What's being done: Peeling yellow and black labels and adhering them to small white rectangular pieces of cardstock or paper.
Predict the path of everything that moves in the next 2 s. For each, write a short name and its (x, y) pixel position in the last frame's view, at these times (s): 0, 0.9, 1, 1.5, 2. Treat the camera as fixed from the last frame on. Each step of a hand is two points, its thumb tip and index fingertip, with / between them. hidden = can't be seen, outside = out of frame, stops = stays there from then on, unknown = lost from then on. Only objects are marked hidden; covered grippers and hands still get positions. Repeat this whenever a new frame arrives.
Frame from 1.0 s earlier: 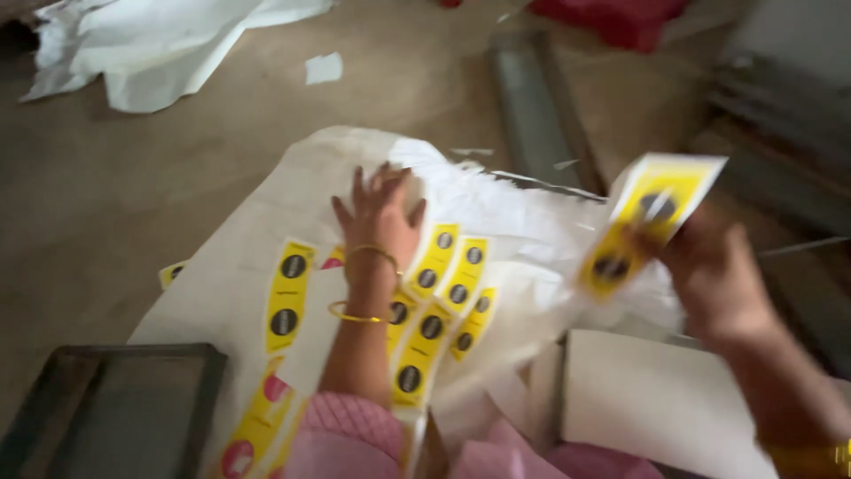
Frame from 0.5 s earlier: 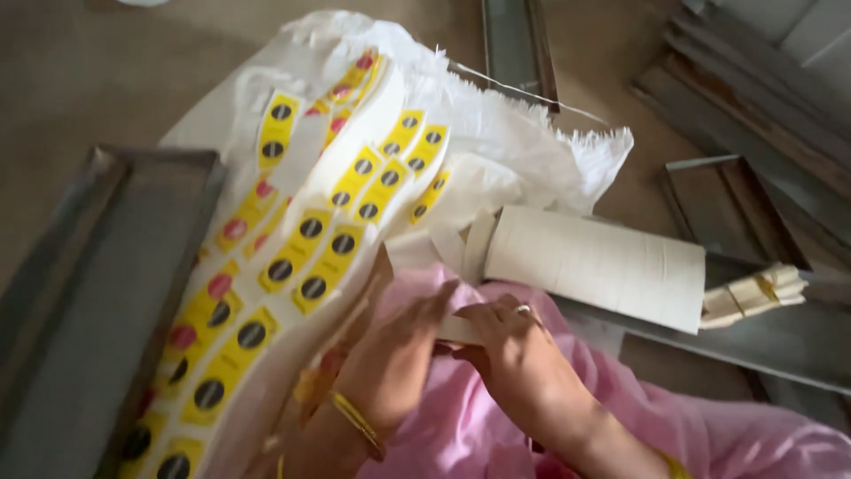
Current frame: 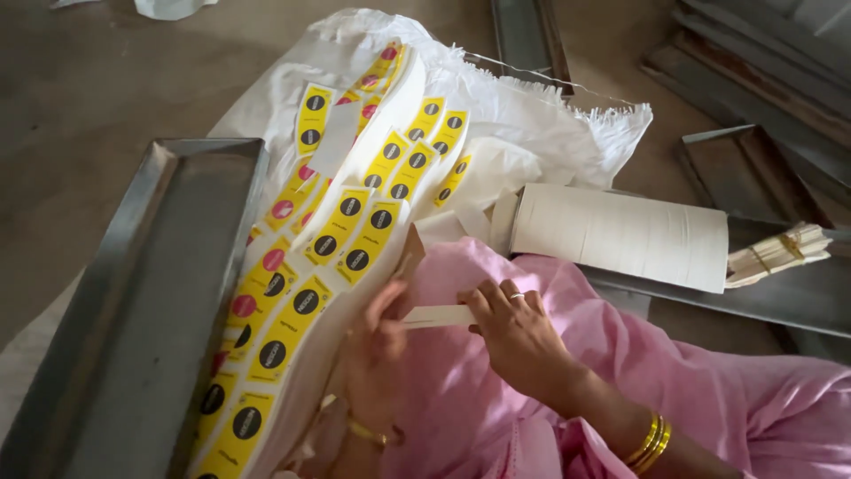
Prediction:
left hand: (411, 331)/(407, 295) (447, 325)/(405, 273) (446, 324)/(411, 269) (425, 313)/(422, 281) (482, 253)/(484, 219)
right hand: (475, 324)/(465, 296) (480, 327)/(463, 292) (482, 330)/(463, 292) (466, 336)/(460, 304) (562, 286)/(561, 278)

